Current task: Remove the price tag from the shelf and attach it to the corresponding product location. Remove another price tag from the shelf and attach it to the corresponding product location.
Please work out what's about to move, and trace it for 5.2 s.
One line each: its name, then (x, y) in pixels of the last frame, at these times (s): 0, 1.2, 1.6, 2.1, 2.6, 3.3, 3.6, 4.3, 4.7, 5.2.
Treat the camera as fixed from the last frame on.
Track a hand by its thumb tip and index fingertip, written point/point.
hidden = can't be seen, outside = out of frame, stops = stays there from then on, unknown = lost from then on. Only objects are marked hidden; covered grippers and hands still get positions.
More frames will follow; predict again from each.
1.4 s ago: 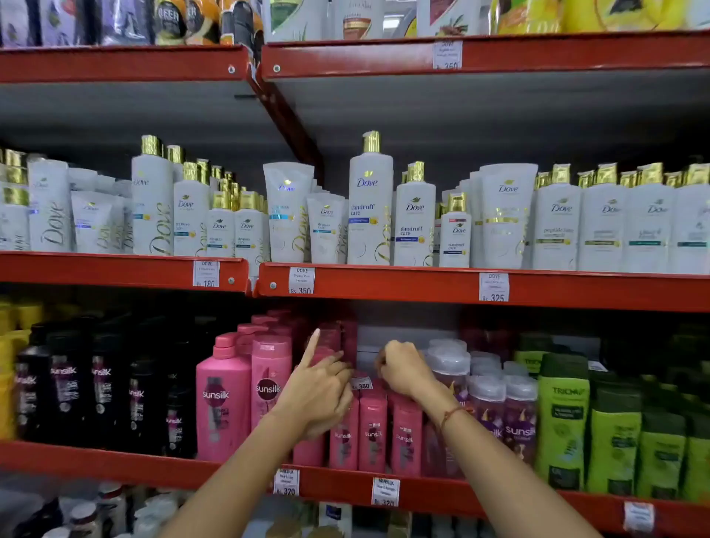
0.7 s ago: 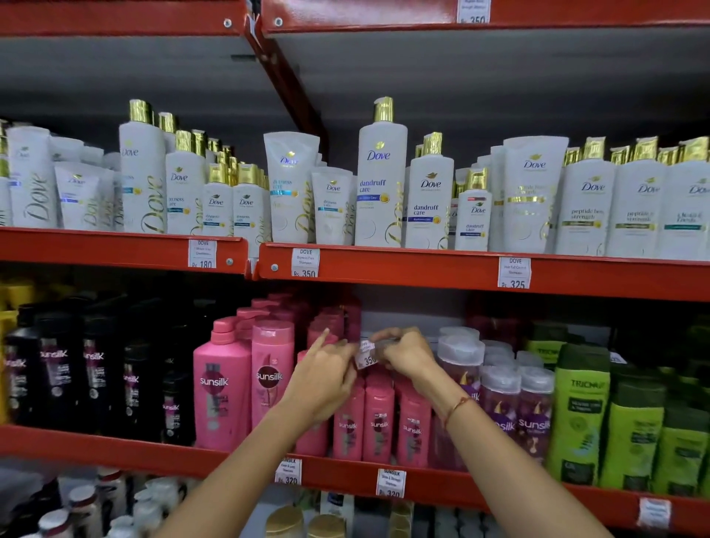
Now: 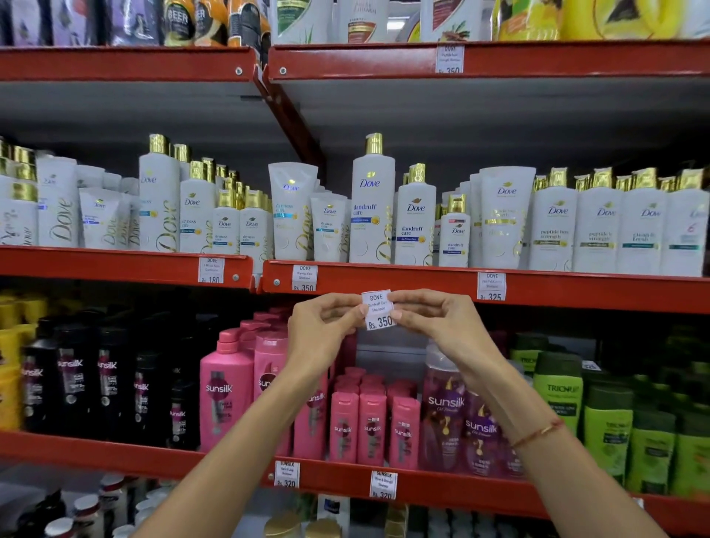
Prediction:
white Dove Rs. 350 price tag: (378, 310) (381, 281) stops
white Dove Rs. 325 price tag: (590, 365) (590, 365) (590, 365) (590, 365) (590, 365) (593, 360) (594, 358) (648, 286) (657, 277) (614, 289)
left hand: (366, 308)/(365, 301) (374, 285)/(375, 272) (373, 285)/(374, 283) (443, 319)/(444, 317) (575, 335)/(575, 334) (599, 342)/(571, 347) (593, 344)/(585, 353) (627, 279)/(630, 281) (640, 271)/(640, 271) (609, 289)/(595, 276)
right hand: (391, 317)/(387, 299) (384, 286)/(384, 276) (400, 293)/(396, 286) (472, 321)/(466, 313) (616, 357)/(612, 355) (590, 351)/(607, 354) (595, 347)/(604, 345) (690, 289)/(694, 277) (707, 281)/(709, 268) (630, 288)/(628, 274)

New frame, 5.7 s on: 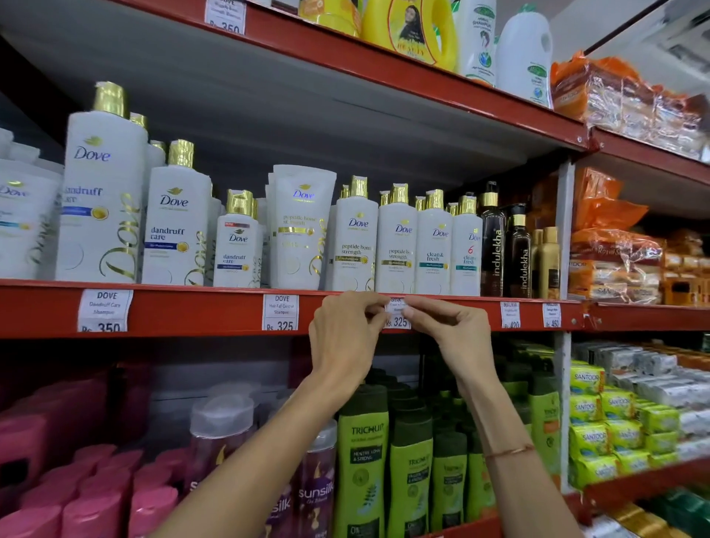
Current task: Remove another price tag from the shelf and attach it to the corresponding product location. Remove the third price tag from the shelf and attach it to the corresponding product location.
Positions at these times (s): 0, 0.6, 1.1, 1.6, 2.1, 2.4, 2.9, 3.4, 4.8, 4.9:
left hand: (392, 307)/(388, 290) (395, 309)/(386, 306) (362, 343)/(356, 345) outside outside outside outside outside outside outside
right hand: (405, 311)/(408, 298) (408, 317)/(410, 299) (383, 336)/(382, 326) outside outside outside outside outside outside outside

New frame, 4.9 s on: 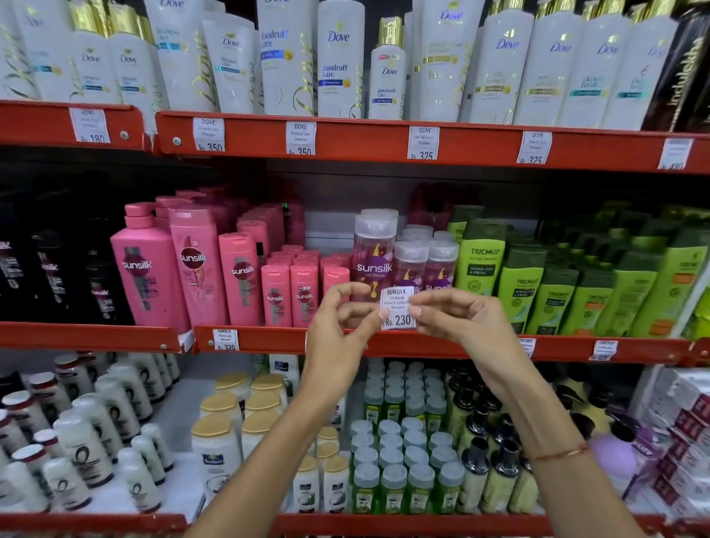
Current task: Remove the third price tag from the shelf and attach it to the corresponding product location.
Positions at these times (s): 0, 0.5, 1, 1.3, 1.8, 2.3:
white Sunsilk Rs. 230 price tag: (397, 307) (407, 349) (410, 348) stops
left hand: (385, 307)/(373, 290) (399, 356)/(399, 343) (402, 350)/(403, 336) (401, 351)/(401, 337) (401, 350)/(401, 339) (399, 350)/(398, 342)
right hand: (416, 314)/(412, 300) (414, 359)/(413, 344) (418, 351)/(419, 342) (418, 350)/(420, 342) stops

